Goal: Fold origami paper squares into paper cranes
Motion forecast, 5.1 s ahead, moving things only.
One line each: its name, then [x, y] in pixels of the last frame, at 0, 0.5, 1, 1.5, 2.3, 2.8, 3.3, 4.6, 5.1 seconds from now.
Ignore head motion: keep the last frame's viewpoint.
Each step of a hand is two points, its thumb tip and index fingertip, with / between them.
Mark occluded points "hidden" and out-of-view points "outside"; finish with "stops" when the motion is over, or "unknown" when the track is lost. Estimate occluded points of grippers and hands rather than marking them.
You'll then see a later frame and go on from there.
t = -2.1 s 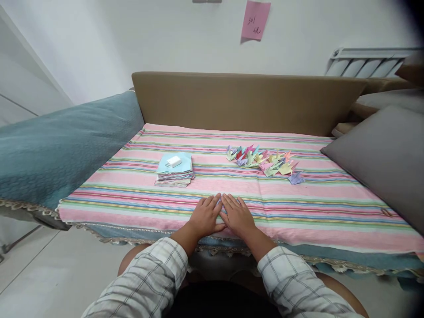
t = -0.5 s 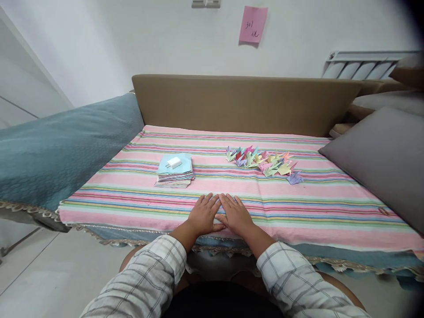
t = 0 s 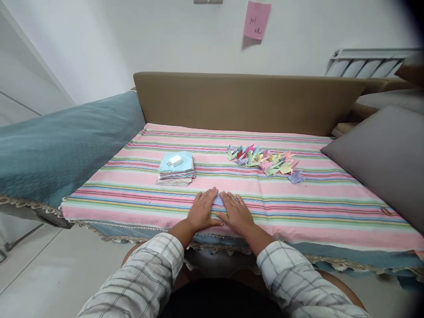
lavender folded origami paper: [218, 202] [217, 201] [217, 202] [219, 203] [215, 202] [219, 199] [222, 200] [224, 201] [225, 197]
left hand: [223, 224]/[217, 190] [222, 213]/[218, 194] [219, 210]/[218, 196] [219, 211]/[220, 201] [211, 219]/[211, 200] [219, 226]/[221, 206] [219, 227]/[222, 207] [221, 211]/[225, 209] [218, 211]/[227, 206]
right hand: [216, 213]/[220, 194] [222, 205]/[220, 194] [222, 204]/[219, 197] [221, 206]/[218, 196] [220, 208]/[218, 198] [224, 202]/[218, 197] [226, 203]/[221, 193] [234, 201]/[224, 198] [232, 200]/[224, 198]

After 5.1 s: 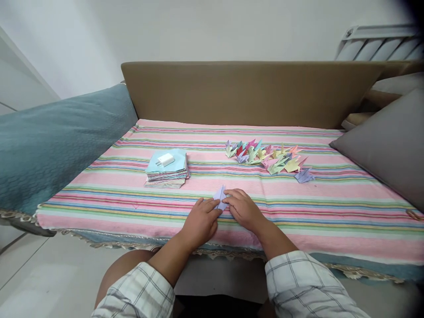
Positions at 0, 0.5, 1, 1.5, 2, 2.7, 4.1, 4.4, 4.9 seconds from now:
left hand: [214, 218]/[225, 212] [211, 208]/[216, 209] [219, 211]/[218, 209] [218, 208]/[218, 209] [219, 210]/[218, 210] [217, 208]/[221, 206] [219, 208]/[223, 208] [217, 208]/[219, 206] [217, 207]/[217, 209]
right hand: [230, 205]/[221, 202] [227, 204]/[222, 205] [224, 210]/[223, 209] [225, 209]/[223, 210] [225, 209]/[224, 209] [225, 209]/[225, 210] [227, 209]/[224, 209] [225, 209]/[224, 209] [223, 209]/[223, 208]

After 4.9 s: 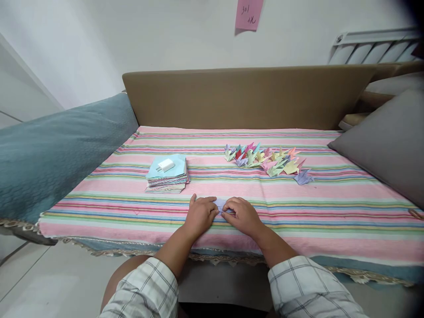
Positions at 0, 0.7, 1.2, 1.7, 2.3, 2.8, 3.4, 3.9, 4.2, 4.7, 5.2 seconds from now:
left hand: [217, 211]/[218, 213] [217, 209]/[217, 213] [217, 208]/[217, 212] [217, 208]/[216, 212] [219, 209]/[217, 211] [218, 209]/[216, 205] [213, 209]/[215, 204] [212, 217]/[221, 215] [217, 223]/[224, 217] stops
right hand: [223, 213]/[224, 212] [223, 210]/[223, 212] [224, 209]/[225, 212] [225, 207]/[226, 211] [223, 208]/[224, 207] [223, 207]/[222, 204] [223, 210]/[222, 203] [224, 210]/[222, 203] [229, 209]/[223, 202] [228, 211]/[224, 205] [233, 209]/[225, 206]

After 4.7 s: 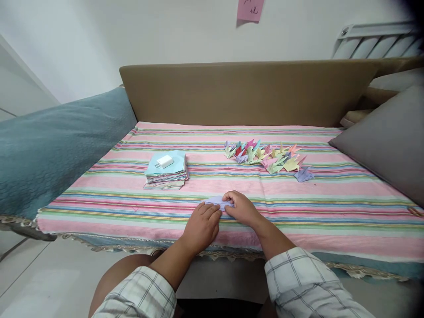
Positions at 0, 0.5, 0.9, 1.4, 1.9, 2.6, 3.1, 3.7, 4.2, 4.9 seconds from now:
left hand: [217, 220]/[224, 213] [217, 220]/[225, 213] [216, 222]/[223, 214] [216, 223]/[218, 215] [218, 224]/[223, 219] [223, 226]/[226, 213] [227, 226]/[224, 214] [211, 211]/[219, 210] [220, 211]/[219, 209] [221, 208]/[220, 208]

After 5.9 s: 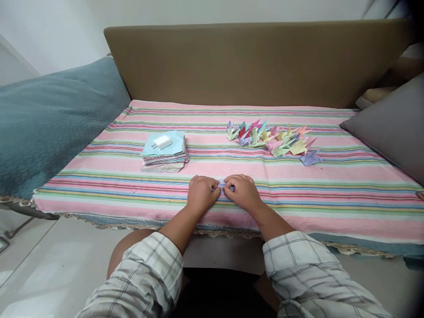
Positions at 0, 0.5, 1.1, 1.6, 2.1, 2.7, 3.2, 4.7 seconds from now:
left hand: [219, 189]/[218, 193] [215, 188]/[218, 186] [216, 192]/[224, 191] [211, 196]/[223, 190] [203, 197]/[210, 191] [207, 199]/[209, 187] [214, 205]/[224, 188] [225, 214]/[225, 191]
right hand: [225, 187]/[227, 191] [225, 187]/[225, 183] [234, 187]/[224, 183] [220, 209]/[219, 186] [220, 207]/[219, 187] [220, 207]/[218, 186] [220, 208]/[219, 185] [233, 195]/[225, 192]

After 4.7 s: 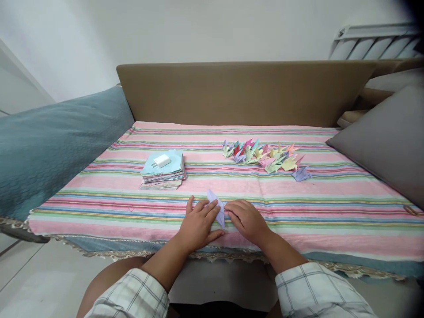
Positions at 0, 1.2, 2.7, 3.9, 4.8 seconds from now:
left hand: [223, 233]/[223, 209] [216, 215]/[217, 198] [218, 207]/[218, 198] [221, 213]/[218, 213] [219, 210]/[215, 211]
right hand: [230, 213]/[223, 210] [222, 209]/[218, 207] [223, 201]/[229, 206] [226, 211]/[227, 213] [226, 209]/[229, 209]

